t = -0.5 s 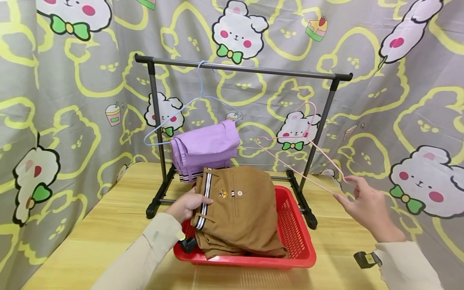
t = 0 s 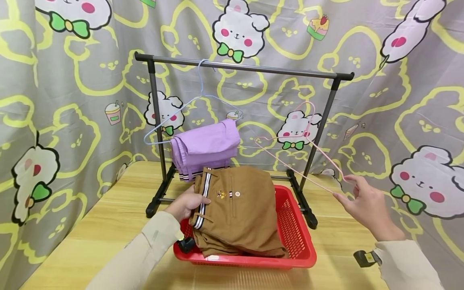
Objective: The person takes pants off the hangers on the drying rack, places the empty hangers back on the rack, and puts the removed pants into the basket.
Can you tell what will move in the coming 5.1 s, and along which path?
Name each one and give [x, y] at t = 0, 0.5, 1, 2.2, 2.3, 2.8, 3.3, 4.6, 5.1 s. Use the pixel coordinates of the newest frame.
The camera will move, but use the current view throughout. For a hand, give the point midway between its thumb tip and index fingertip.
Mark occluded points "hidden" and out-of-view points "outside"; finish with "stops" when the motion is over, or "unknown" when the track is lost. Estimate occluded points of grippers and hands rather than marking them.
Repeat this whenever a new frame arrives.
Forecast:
brown pants: [238, 211] [237, 211] [237, 212] [244, 214] [245, 214] [247, 216] [248, 217] [242, 218] [242, 218]
pink hanger: [306, 153] [307, 153] [309, 152] [301, 144] [300, 144] [301, 140] [302, 136] [307, 130] [307, 127]
left hand: [208, 198] [199, 191] [213, 181] [242, 216] [242, 218] [243, 224] [239, 228] [225, 207] [200, 200]
right hand: [342, 187] [344, 186] [347, 186] [341, 180] [339, 178] [338, 174] [340, 172] [354, 157] [354, 152]

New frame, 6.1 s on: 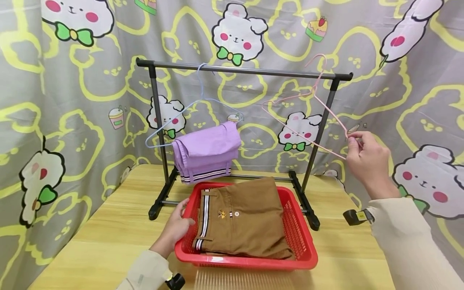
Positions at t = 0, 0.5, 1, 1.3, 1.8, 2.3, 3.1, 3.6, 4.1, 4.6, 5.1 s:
pink hanger: [310, 114] [309, 117] [308, 122] [306, 124] [306, 125] stops
left hand: [190, 213] [189, 212] [190, 211] [189, 211] [190, 211] [190, 209] [188, 207] [174, 195] [162, 178] [150, 158] [146, 139]
right hand: [355, 137] [351, 137] [348, 140] [346, 142] [341, 145] [338, 147] [336, 147] [331, 144] [318, 145] [300, 151] [283, 162]

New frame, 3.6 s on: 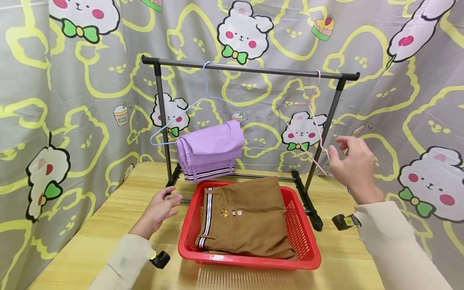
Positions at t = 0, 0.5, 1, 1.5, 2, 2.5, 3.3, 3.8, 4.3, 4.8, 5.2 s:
left hand: [178, 193] [166, 176] [155, 156] [150, 137] [155, 124] [160, 121] [169, 124] [173, 127] stops
right hand: [337, 144] [323, 145] [306, 152] [288, 162] [269, 170] [253, 171] [233, 172] [227, 172] [223, 168] [217, 171] [219, 170]

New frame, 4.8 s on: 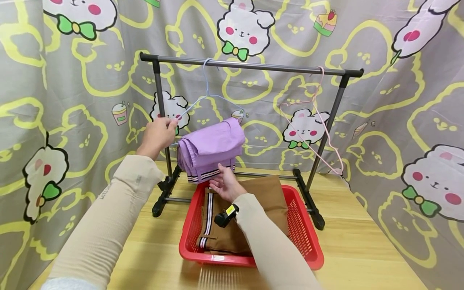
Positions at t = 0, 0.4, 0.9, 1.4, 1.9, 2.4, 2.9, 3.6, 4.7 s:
right hand: [218, 171] [219, 170] [222, 166] [224, 162] [224, 162] [223, 162] [222, 153] stops

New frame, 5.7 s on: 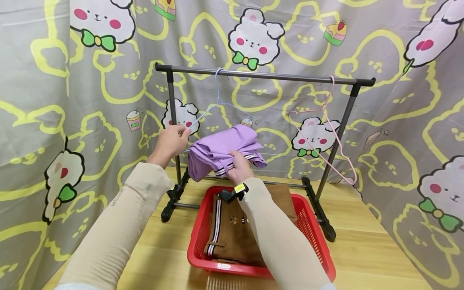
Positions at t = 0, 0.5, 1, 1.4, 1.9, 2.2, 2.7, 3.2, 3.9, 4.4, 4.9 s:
blue hanger: [218, 119] [218, 119] [219, 119] [221, 113] [223, 111] [226, 110] [227, 115] [229, 119] [231, 124] stops
purple pants: [224, 151] [226, 150] [226, 150] [230, 145] [232, 143] [233, 141] [235, 144] [237, 143] [241, 143] stops
left hand: [187, 133] [186, 133] [185, 131] [188, 128] [189, 127] [190, 127] [191, 132] [191, 135] [192, 142] [193, 144] [194, 145]
right hand: [227, 151] [229, 146] [231, 141] [234, 138] [238, 134] [239, 133] [240, 134] [243, 132] [247, 130] stops

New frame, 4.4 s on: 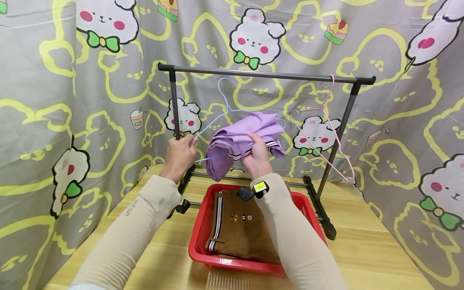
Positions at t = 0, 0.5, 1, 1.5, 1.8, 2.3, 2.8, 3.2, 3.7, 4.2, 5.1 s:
blue hanger: [231, 124] [231, 124] [230, 127] [230, 127] [229, 127] [225, 129] [224, 129] [223, 130] [219, 132] [217, 134] [214, 138]
purple pants: [243, 142] [245, 141] [242, 140] [241, 140] [242, 139] [243, 137] [244, 135] [246, 133] [248, 131] [249, 129] [250, 137]
left hand: [195, 142] [195, 144] [196, 147] [195, 146] [196, 146] [193, 146] [193, 146] [193, 148] [189, 151] [187, 153] [187, 156]
right hand: [248, 129] [250, 128] [251, 126] [250, 127] [252, 127] [253, 126] [254, 123] [257, 121] [261, 118] [262, 115] [261, 122]

